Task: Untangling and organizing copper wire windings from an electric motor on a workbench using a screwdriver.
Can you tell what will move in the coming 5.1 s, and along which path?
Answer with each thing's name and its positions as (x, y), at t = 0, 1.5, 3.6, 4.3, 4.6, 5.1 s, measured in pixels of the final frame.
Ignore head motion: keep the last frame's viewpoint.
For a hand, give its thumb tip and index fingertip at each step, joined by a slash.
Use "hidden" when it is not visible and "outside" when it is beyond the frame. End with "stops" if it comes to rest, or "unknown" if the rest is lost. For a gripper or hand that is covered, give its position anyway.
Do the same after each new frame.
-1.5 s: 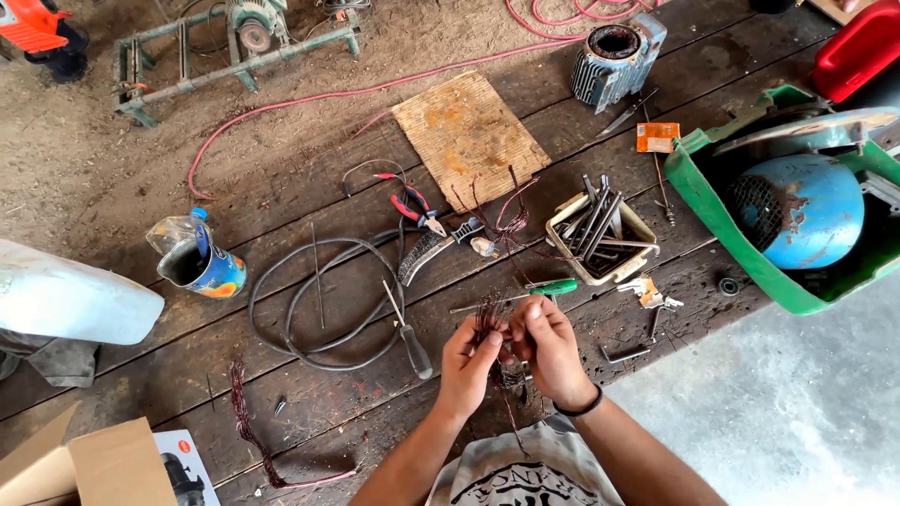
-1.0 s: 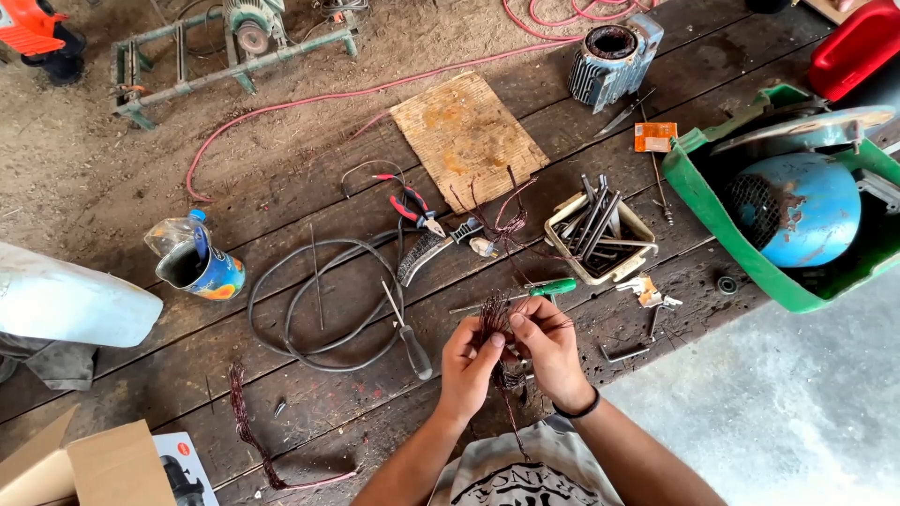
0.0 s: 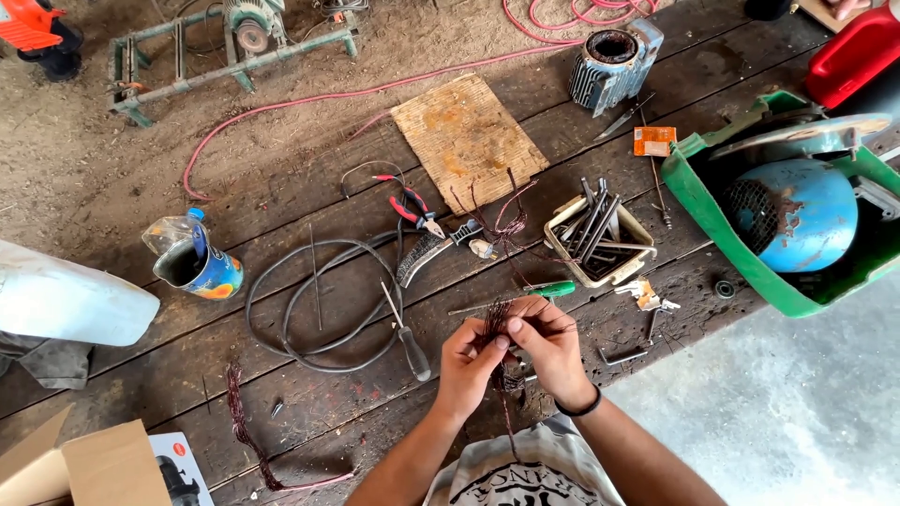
bundle of dark copper wire windings: (501, 344) (537, 400) (548, 351) (495, 340) (499, 335) (499, 357)
left hand: (506, 339)/(508, 335) (549, 400)/(540, 402) unknown
right hand: (515, 321)/(514, 323) (570, 424)/(555, 440) (576, 371)/(579, 381) (521, 371)/(511, 384) (544, 337)/(538, 331) (512, 339)/(516, 341)

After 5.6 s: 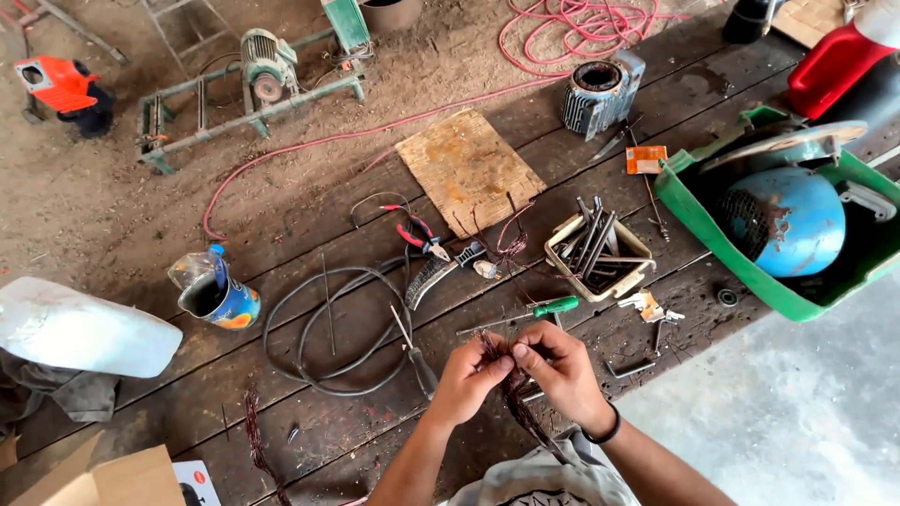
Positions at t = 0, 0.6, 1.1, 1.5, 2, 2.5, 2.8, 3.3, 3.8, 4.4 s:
bundle of dark copper wire windings: (510, 377) (502, 367) (504, 359) (500, 360) (513, 361) (506, 360) (511, 361) (504, 371) stops
left hand: (515, 358)/(515, 367) (504, 342)/(507, 357) (502, 342)/(501, 332) (495, 337)/(486, 327) (513, 337)/(508, 330) (494, 336)/(499, 334) (505, 336)/(508, 330) (510, 342)/(516, 350) (507, 343)/(515, 333) (496, 325)/(504, 325)
right hand: (517, 350)/(518, 355) (518, 337)/(514, 338) (526, 325)/(522, 323) (511, 337)/(502, 327) (507, 331)/(505, 329) (530, 327)/(522, 329) (510, 331)/(512, 326) (512, 328)/(510, 323) (525, 322)/(517, 334) (524, 319)/(513, 325)

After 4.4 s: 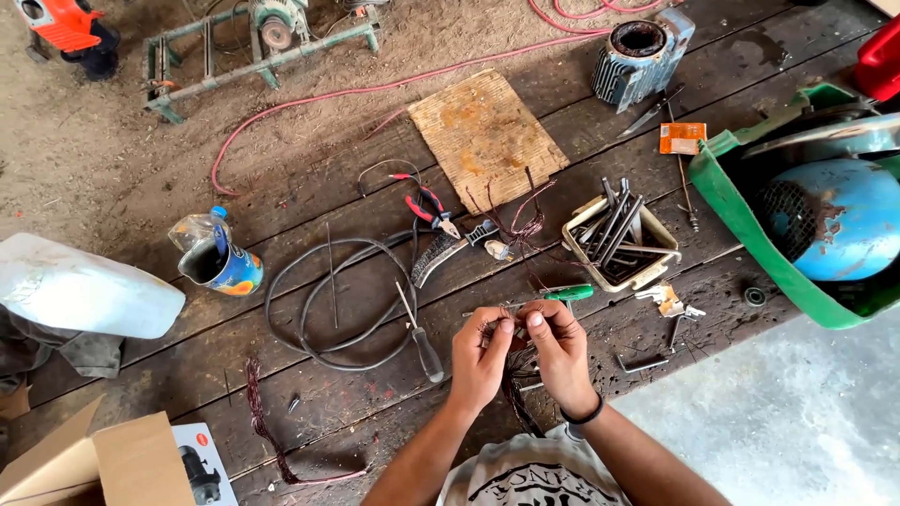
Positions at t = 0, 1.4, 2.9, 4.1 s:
bundle of dark copper wire windings: (512, 363) (508, 370) (509, 383) (517, 388)
left hand: (505, 318)/(513, 317) (510, 328)/(512, 322) (528, 354)/(523, 376) (546, 369)/(530, 358)
right hand: (535, 312)/(523, 316) (519, 319)/(517, 317) (612, 334)/(610, 324) (590, 395)/(595, 440)

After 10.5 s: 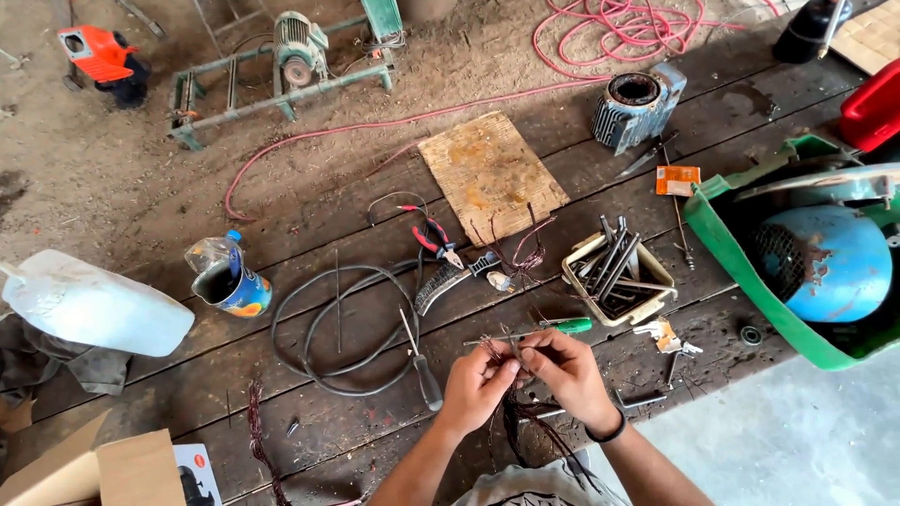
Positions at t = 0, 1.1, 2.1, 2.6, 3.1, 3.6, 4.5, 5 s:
left hand: (518, 364)/(518, 362) (514, 358)/(513, 362) (518, 365)/(517, 360) (533, 364)/(526, 361) (520, 363)/(521, 364) (518, 361)/(520, 366) (535, 364)/(531, 377) (522, 367)/(528, 370)
right hand: (524, 355)/(519, 353) (512, 367)/(509, 345) (520, 365)/(516, 339) (518, 357)/(514, 358) (528, 348)/(525, 359) (530, 349)/(522, 346) (535, 345)/(528, 352) (577, 332)/(560, 363)

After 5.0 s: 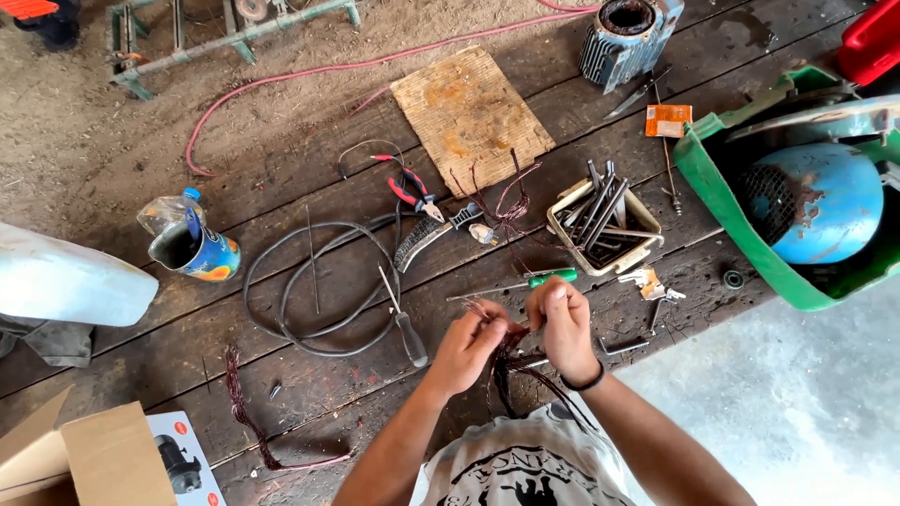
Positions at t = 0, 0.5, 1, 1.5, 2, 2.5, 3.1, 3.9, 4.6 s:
bundle of dark copper wire windings: (503, 354) (496, 371) (499, 369) (501, 395) (380, 431) (325, 442) (405, 386) (514, 382) (497, 357)
left hand: (505, 323)/(511, 325) (515, 334)/(517, 352) (507, 327)/(516, 339) (493, 387)/(495, 382) (355, 442)/(355, 432) (286, 467)/(287, 451) (378, 375)/(387, 381) (509, 361)/(508, 373) (477, 348)/(488, 340)
right hand: (561, 285)/(544, 316) (537, 330)/(549, 299) (535, 355)/(533, 359) (510, 386)/(533, 404) (408, 407)/(412, 401) (357, 414)/(370, 402) (451, 386)/(458, 379) (555, 413)/(564, 383) (540, 362)/(529, 367)

